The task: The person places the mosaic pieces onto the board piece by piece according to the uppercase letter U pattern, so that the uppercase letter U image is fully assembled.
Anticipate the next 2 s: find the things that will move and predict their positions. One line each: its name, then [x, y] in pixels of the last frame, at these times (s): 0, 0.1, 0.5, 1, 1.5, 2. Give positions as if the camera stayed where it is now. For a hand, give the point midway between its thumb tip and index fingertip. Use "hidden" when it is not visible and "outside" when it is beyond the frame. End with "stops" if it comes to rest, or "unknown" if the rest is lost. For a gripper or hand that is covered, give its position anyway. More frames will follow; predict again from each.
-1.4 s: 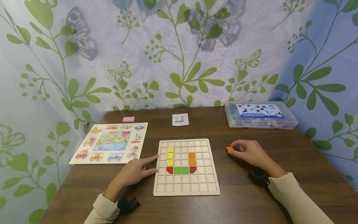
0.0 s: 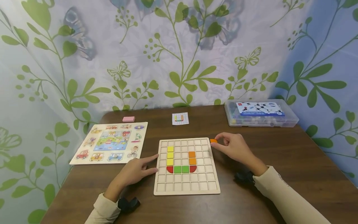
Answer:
orange square mosaic piece: [213, 141] [212, 141] [205, 138] [193, 140] [191, 145] [191, 148]
right hand: [216, 143] [214, 143] [207, 141] [194, 142] [193, 148] [193, 151]

